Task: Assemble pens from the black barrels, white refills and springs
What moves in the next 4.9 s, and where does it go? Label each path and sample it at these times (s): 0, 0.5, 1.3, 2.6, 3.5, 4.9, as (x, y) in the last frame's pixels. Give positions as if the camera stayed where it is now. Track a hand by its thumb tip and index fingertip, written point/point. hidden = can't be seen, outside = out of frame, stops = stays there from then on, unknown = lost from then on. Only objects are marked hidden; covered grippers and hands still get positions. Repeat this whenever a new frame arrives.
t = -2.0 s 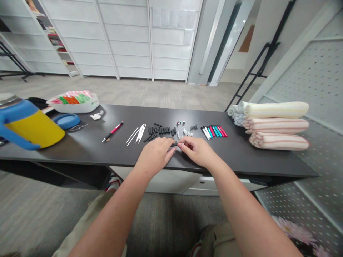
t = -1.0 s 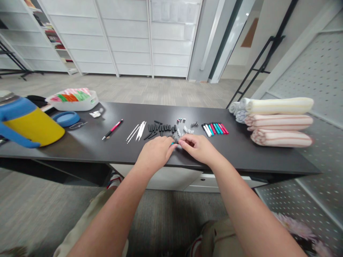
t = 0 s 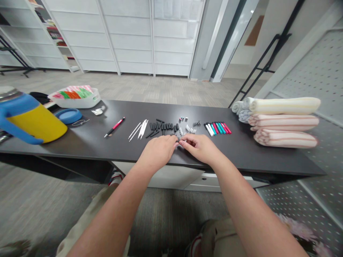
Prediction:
teal pen barrel: (177, 142) (177, 142) (177, 143) (178, 145) (178, 148) (178, 152)
left hand: (177, 144)/(174, 145) (177, 145)/(173, 145) (177, 144)/(172, 146) (178, 147)/(175, 147) (186, 152)/(172, 150) (189, 154)/(174, 152)

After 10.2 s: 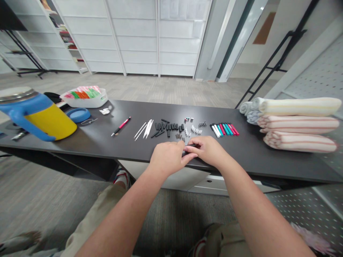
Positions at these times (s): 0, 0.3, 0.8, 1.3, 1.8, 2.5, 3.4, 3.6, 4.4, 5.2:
teal pen barrel: (184, 153) (184, 152) (184, 153) (184, 153) (184, 153) (184, 153) (184, 152) (185, 151) (185, 148) (183, 146)
left hand: (194, 155)/(181, 150) (195, 155)/(181, 151) (195, 155)/(181, 151) (195, 156)/(181, 151) (195, 155)/(180, 150) (195, 155)/(181, 151) (196, 155)/(180, 151) (197, 153)/(180, 152) (199, 150)/(177, 151) (188, 150)/(176, 148)

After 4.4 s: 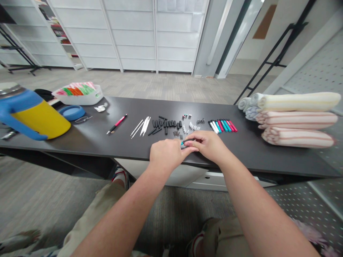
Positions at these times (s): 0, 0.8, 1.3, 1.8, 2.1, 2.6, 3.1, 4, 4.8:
teal pen barrel: (182, 146) (180, 143) (183, 142) (181, 142) (182, 140) (173, 137) (160, 138) (153, 140) (155, 135)
black pen grip section: hidden hidden hidden hidden hidden (179, 135) (165, 135) (159, 137) (159, 132)
small metal pen tip: hidden hidden hidden hidden hidden (187, 134) (190, 127) (171, 132) hidden
left hand: (196, 147)/(174, 149) (185, 147)/(174, 145) (179, 144)/(178, 145) (180, 143)/(174, 144) (182, 142)/(172, 142) (182, 137)/(166, 142) (166, 137)/(158, 142) (157, 140)/(154, 143) (157, 138)/(157, 136)
right hand: (186, 143)/(185, 144) (184, 143)/(187, 149) (184, 142)/(185, 148) (185, 140)/(187, 148) (185, 139)/(189, 147) (191, 134)/(198, 146) (194, 128)/(191, 124) (172, 134)/(175, 136) (169, 131)/(173, 132)

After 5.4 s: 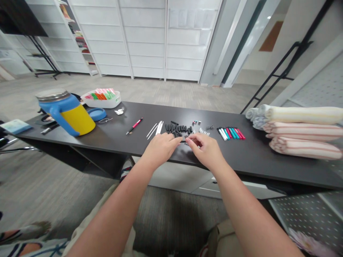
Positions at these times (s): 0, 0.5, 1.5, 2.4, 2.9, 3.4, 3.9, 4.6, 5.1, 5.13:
left hand: (179, 145)/(181, 140) (184, 147)/(180, 147) (182, 145)/(181, 143) (182, 145)/(179, 147) (181, 144)/(179, 146) (182, 145)/(180, 146) (182, 145)/(179, 146) (182, 145)/(177, 148) (184, 147)/(179, 146) (183, 146)/(180, 145)

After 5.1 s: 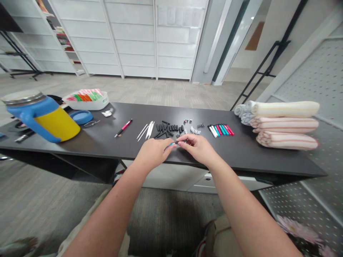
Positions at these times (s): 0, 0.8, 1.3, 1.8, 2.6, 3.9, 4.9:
teal pen barrel: (171, 145) (157, 138) hidden hidden (158, 139) (155, 138) (169, 145)
black pen grip section: (180, 141) (192, 132) (159, 143) hidden hidden hidden hidden
white pen refill: hidden (168, 127) (146, 118) (156, 123) (171, 129) (186, 128) (175, 141)
left hand: (174, 146)/(172, 145) (163, 134)/(164, 136) (147, 124)/(150, 128) unknown
right hand: (179, 143)/(177, 143) (188, 134)/(188, 133) (161, 143)/(158, 143) (163, 133)/(163, 129) (189, 139)/(190, 142) (197, 129)/(195, 133) (178, 136)/(177, 140)

